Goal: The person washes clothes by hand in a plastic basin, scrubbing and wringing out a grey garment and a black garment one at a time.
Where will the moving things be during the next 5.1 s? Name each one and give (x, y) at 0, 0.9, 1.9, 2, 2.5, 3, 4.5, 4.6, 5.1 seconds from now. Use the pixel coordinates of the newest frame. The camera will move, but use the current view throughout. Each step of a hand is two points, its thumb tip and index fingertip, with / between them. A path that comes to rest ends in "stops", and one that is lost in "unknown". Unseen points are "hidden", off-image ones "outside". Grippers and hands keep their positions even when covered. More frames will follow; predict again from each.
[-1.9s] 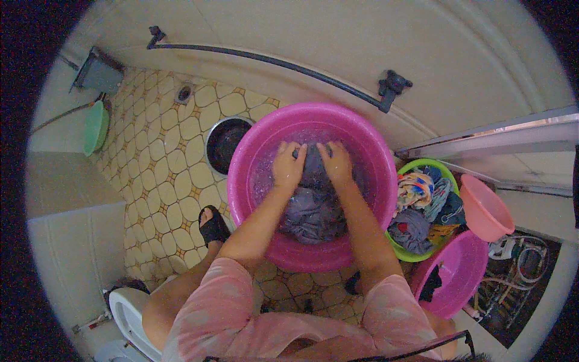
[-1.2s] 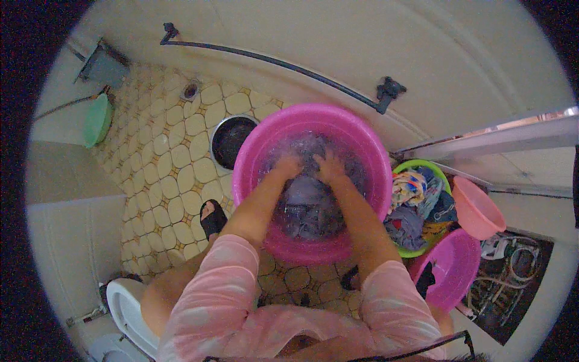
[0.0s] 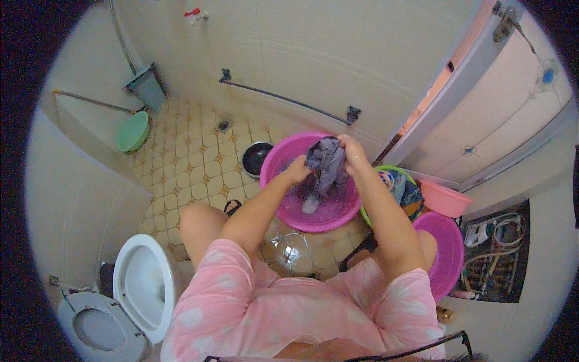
grey garment: (325, 170) (324, 167) (318, 161) (317, 161) (314, 174) (304, 162) (312, 171) (305, 166) (290, 162)
left hand: (314, 173)/(315, 163) (323, 166)/(322, 146) (305, 128)/(308, 129) (306, 131)/(307, 129) (322, 159)/(324, 138) (310, 137)/(311, 134) (319, 160)/(321, 149) (311, 153)/(313, 144) (276, 127)/(279, 127)
right hand: (337, 139)/(333, 140) (339, 142)/(336, 140) (355, 146)/(353, 143) (356, 145)/(353, 142) (334, 145)/(333, 147) (316, 183)/(314, 171) (330, 177)/(323, 163) (326, 188)/(323, 170) (329, 180)/(332, 179)

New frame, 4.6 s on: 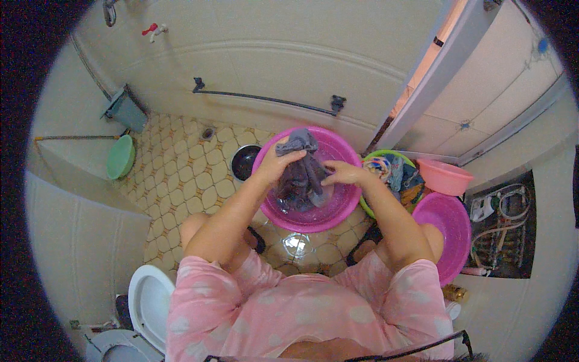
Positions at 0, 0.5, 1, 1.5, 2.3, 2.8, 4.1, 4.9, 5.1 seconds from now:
grey garment: (301, 169) (287, 163) (281, 163) (283, 161) (306, 159) (302, 156) (309, 170) (307, 177) (312, 179)
left hand: (306, 155)/(306, 145) (265, 130)/(270, 130) (257, 130)/(262, 129) (256, 128)/(261, 127) (307, 138)/(306, 130) (293, 123)/(300, 119) (289, 129)/(290, 126) (302, 140)/(305, 135) (313, 149)/(318, 141)
right hand: (327, 186)/(321, 167) (329, 176)/(332, 173) (322, 183)/(319, 179) (338, 168)/(343, 167) (322, 151)/(325, 128) (318, 158)/(321, 144) (335, 153)/(346, 131) (324, 166)/(326, 150) (318, 169)/(320, 147)

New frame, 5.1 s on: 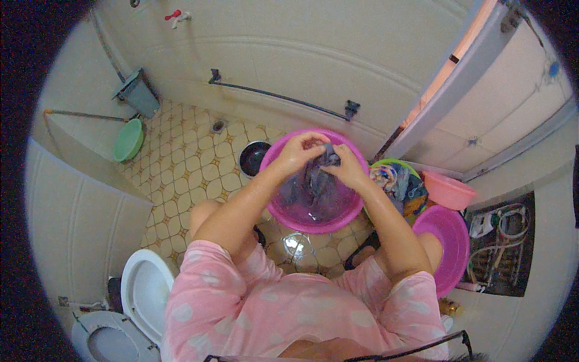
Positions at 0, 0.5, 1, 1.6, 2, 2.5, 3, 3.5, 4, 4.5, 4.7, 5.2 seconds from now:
grey garment: (318, 180) (331, 142) (340, 151) (316, 162) (309, 159) (312, 151) (326, 161) (340, 168) (317, 160) (315, 171) (312, 175) (315, 167)
left hand: (322, 150)/(327, 143) (317, 189)/(310, 150) (317, 154)/(325, 157) (302, 138)/(315, 134) (285, 136)/(297, 128) (277, 130)/(289, 124) (334, 177)/(322, 128) (333, 173)/(337, 148) (303, 122)/(309, 113) (303, 119)/(314, 117) (302, 131)/(312, 129) (298, 115)/(333, 113)
right hand: (324, 171)/(328, 149) (363, 104)/(355, 103) (378, 124)/(374, 120) (317, 174)/(325, 162) (321, 157)/(324, 150) (340, 150)/(346, 141) (328, 145)/(333, 128) (360, 138)/(359, 123) (337, 151)/(337, 140) (327, 148)/(309, 154) (312, 168)/(304, 159) (313, 176)/(307, 177)

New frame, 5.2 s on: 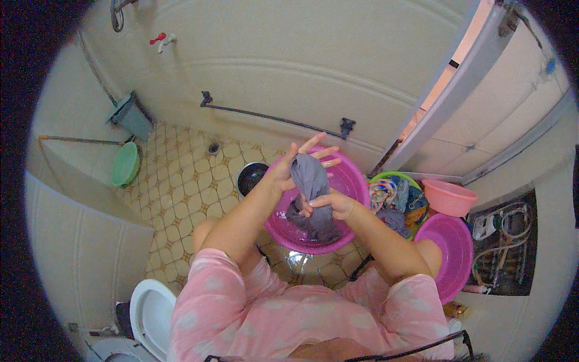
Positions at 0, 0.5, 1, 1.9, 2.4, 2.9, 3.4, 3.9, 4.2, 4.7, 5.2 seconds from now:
grey garment: (313, 194) (314, 200) (318, 215) (324, 168) (306, 167) (302, 169) (312, 175) (304, 181) (305, 177) stops
left hand: (292, 143)/(328, 136) (318, 154)/(329, 143) (321, 169)/(322, 163) (331, 183)/(331, 164) (304, 131)/(306, 143) (301, 138)/(303, 146) (316, 166)/(308, 160) (308, 170)/(312, 169) (312, 170)/(315, 163) (305, 142)/(307, 149) (311, 148)/(314, 153)
right hand: (312, 202)/(306, 203) (310, 203)/(308, 199) (306, 201)/(308, 197) (318, 179)/(325, 150) (328, 148)/(305, 162) (294, 190)/(293, 176) (307, 205)/(312, 198) (298, 190)/(298, 164) (315, 164)/(314, 159) (327, 155)/(305, 169) (304, 191)/(302, 182)

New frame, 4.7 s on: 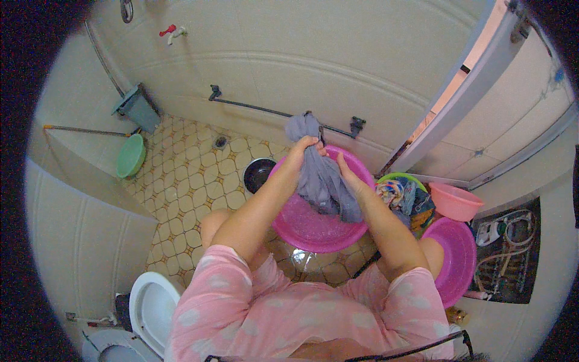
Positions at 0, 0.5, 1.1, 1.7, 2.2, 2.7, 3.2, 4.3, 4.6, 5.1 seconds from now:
grey garment: (319, 170) (318, 174) (322, 175) (324, 170) (315, 168) (318, 173) (318, 165) (306, 159) (307, 151) (315, 153)
left hand: (316, 139)/(318, 147) (321, 145)/(323, 151) (327, 158)/(319, 147) (328, 156)/(335, 158) (311, 147)/(317, 153) (330, 158)/(330, 155) (335, 163)/(331, 150) (320, 151)/(327, 150) (313, 145)/(321, 143) (332, 164)/(327, 146)
right hand: (337, 154)/(314, 167) (312, 189)/(310, 179) (317, 195)/(325, 187) (318, 171)/(336, 140) (351, 152)/(343, 156) (329, 170)/(317, 175) (310, 192)/(306, 181) (314, 173)/(330, 137) (350, 157)/(320, 164) (315, 183)/(310, 178)

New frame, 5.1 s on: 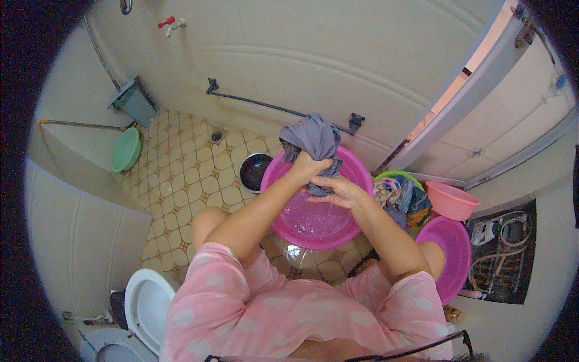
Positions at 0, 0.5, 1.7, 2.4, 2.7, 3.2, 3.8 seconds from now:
grey garment: (314, 149) (319, 150) (308, 187) (323, 168) (355, 176) (408, 194) (384, 219)
left hand: (331, 161)/(326, 143) (333, 169)/(331, 149) (311, 188)/(325, 176) (317, 162)/(321, 157) (345, 174)/(357, 168) (364, 204)/(362, 194) (370, 232)/(369, 224)
right hand: (314, 180)/(309, 174) (309, 189)/(312, 187) (320, 185)/(316, 170) (321, 191)/(344, 160) (352, 197)/(367, 165) (408, 207)/(426, 192) (391, 226)/(402, 215)

